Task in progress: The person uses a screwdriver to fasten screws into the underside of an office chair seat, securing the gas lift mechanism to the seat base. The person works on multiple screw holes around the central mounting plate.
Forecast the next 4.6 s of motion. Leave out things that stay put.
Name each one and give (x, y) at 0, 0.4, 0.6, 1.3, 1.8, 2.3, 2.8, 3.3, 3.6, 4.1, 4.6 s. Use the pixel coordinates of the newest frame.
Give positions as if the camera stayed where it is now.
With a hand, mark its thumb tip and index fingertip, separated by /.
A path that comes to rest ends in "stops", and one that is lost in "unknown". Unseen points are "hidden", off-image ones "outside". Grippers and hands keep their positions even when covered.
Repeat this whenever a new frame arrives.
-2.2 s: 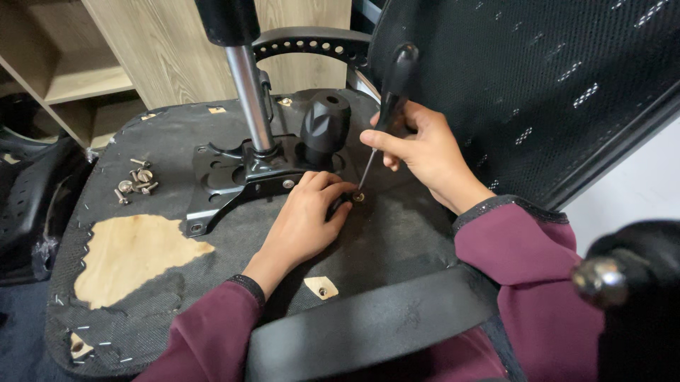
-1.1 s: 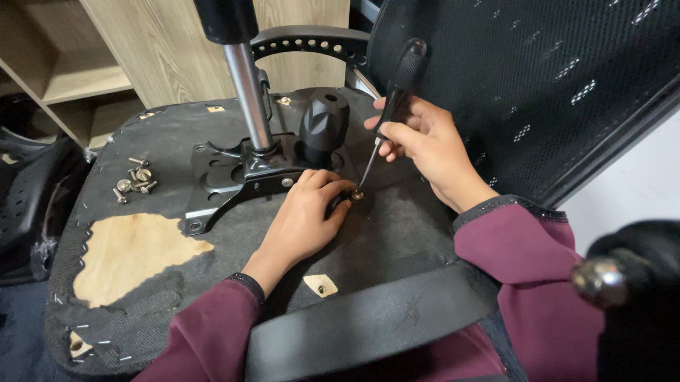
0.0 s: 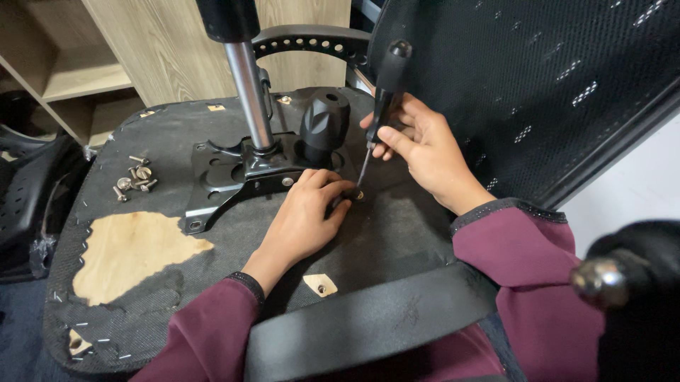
right hand: (381, 129)/(371, 103) (384, 125)/(375, 97) (376, 127)/(372, 107) (360, 142)/(360, 127) (383, 125)/(370, 107) (377, 129)/(371, 113) (374, 132)/(369, 118) (371, 136)/(369, 125) (387, 121)/(380, 96) (377, 127)/(367, 115) (377, 132)/(368, 106)

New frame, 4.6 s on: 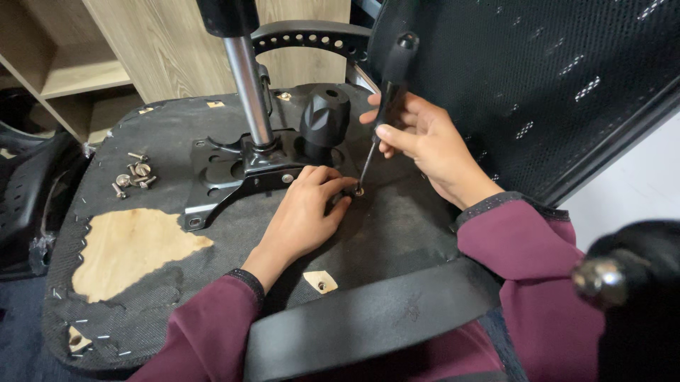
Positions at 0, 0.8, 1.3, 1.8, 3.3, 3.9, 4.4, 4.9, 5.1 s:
black-handled screwdriver: (386, 107) (383, 112) (382, 108) (385, 108) (379, 107) (386, 111) (397, 113) stops
left hand: (348, 200)/(353, 182) (348, 201)/(353, 180) (347, 201)/(354, 180) (348, 201)/(354, 181) (347, 201)/(353, 181) (346, 201)/(352, 181) (347, 201)/(353, 182) (346, 200)/(352, 178) (332, 206)/(342, 185)
right hand: (380, 128)/(371, 102) (365, 136)/(369, 124) (371, 131)/(371, 119) (378, 128)/(369, 114) (373, 128)/(369, 116) (371, 134)/(375, 117) (375, 132)/(379, 112) (377, 120)/(384, 118) (375, 120)/(385, 117)

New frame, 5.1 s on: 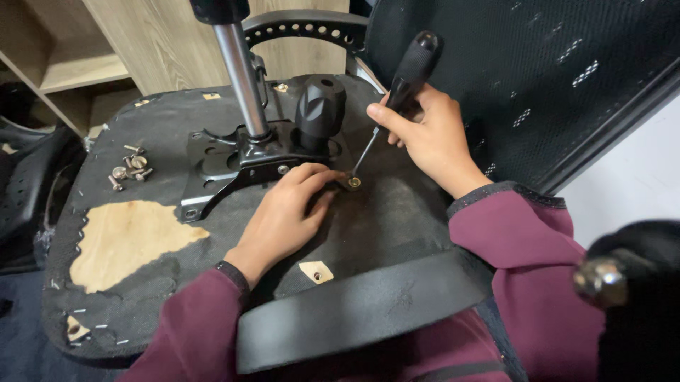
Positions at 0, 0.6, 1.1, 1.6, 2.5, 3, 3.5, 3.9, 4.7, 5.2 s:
black-handled screwdriver: (395, 102) (382, 98) (381, 91) (387, 73) (341, 181) (374, 149) (419, 122) (370, 107) (289, 198) (296, 202)
black office chair: (266, 172) (266, 172) (261, 175) (258, 181) (264, 175) (265, 181) (267, 193) (239, 185) (248, 173) (248, 173)
left hand: (329, 199)/(339, 177) (238, 199)/(220, 157) (238, 199)/(229, 169) (242, 206)/(226, 175) (260, 215)/(236, 173) (287, 232)/(250, 181) (162, 238)/(124, 202) (137, 254)/(151, 209) (141, 259)/(144, 235) (155, 259)/(169, 245)
right hand: (373, 111)/(383, 108) (361, 106)/(375, 105) (362, 96)/(375, 93) (372, 81)/(382, 79) (340, 190)/(342, 170) (373, 166)/(381, 146) (403, 135)/(415, 128) (353, 121)/(362, 117) (268, 192)/(272, 186) (274, 195)/(279, 194)

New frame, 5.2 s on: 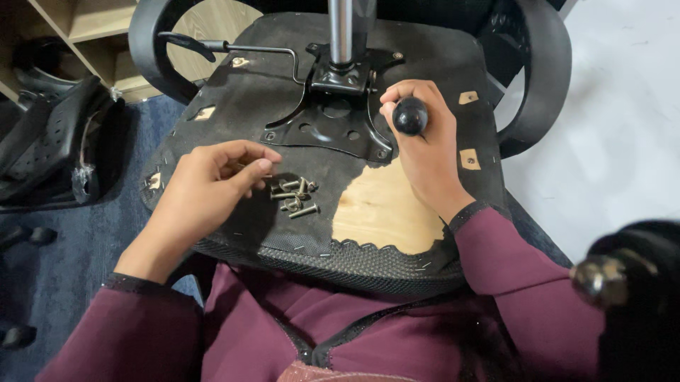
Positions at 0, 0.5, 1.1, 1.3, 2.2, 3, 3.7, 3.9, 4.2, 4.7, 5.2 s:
black-handled screwdriver: (407, 116) (409, 115) (409, 113) (420, 109) (430, 103) (432, 100) (483, 74) (489, 71) (464, 38) (437, 28) (420, 24)
metal screw: hidden (302, 189) (307, 169) (315, 163) (372, 136) (381, 141) (383, 148) (386, 145) (389, 148) (382, 145) (382, 143)
left hand: (269, 169)/(275, 159) (294, 192)/(293, 181) (299, 167)/(295, 165) (308, 158)/(306, 159) (366, 135)/(364, 97) (378, 147)/(385, 121) (382, 154)/(377, 127) (380, 153)/(375, 141) (377, 153)/(379, 142) stops
right hand: (384, 109)/(390, 108) (385, 107)/(390, 108) (386, 106)/(392, 105) (396, 98)/(400, 94) (404, 92)/(409, 86) (405, 88)/(416, 76) (455, 75)/(478, 59) (460, 69)/(488, 51) (440, 46)/(456, 24) (416, 37)/(421, 12) (401, 38)/(403, 4)

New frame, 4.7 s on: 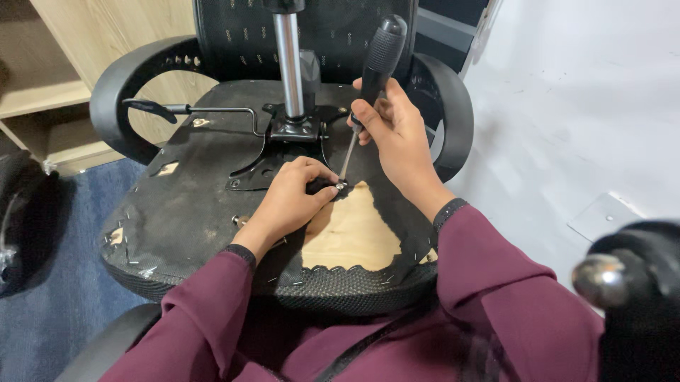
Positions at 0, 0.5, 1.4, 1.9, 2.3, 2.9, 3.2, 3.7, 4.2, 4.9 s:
black-handled screwdriver: (369, 95) (357, 94) (330, 102) (352, 92) (352, 94) (347, 95) (343, 93) (338, 96) (348, 95) (364, 94)
left hand: (335, 193)/(336, 183) (335, 190)/(334, 181) (331, 188)/(336, 180) (332, 190)/(334, 180) (333, 191)/(333, 182) (334, 191)/(336, 180) (331, 192)/(338, 182) (322, 186)/(344, 181) (327, 188)/(341, 184) (330, 188)/(337, 181)
right hand: (356, 102)/(356, 86) (345, 103)/(342, 81) (312, 127)/(349, 122) (338, 102)/(345, 102) (352, 96)/(342, 106) (349, 101)/(335, 109) (344, 102)/(332, 108) (320, 114)/(351, 113) (329, 114)/(339, 95) (346, 99)/(359, 88)

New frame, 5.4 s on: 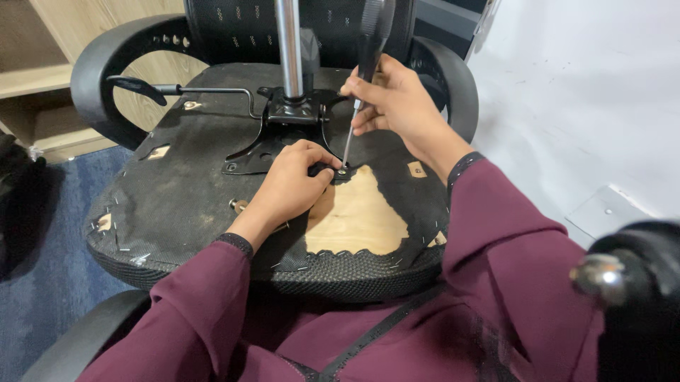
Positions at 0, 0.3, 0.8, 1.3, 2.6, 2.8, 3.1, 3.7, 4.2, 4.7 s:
black-handled screwdriver: (364, 74) (366, 75) (359, 74) (354, 72) (350, 73) (354, 73) (365, 76) (357, 75) (345, 74) (347, 72)
right hand: (352, 77)/(354, 77) (365, 77)/(350, 71) (353, 83)/(357, 85) (352, 78)/(341, 71) (351, 78)/(337, 72) (350, 82)/(344, 83) (339, 93)/(367, 88) (335, 98)/(354, 87) (341, 93)/(334, 80) (332, 97)/(340, 80)

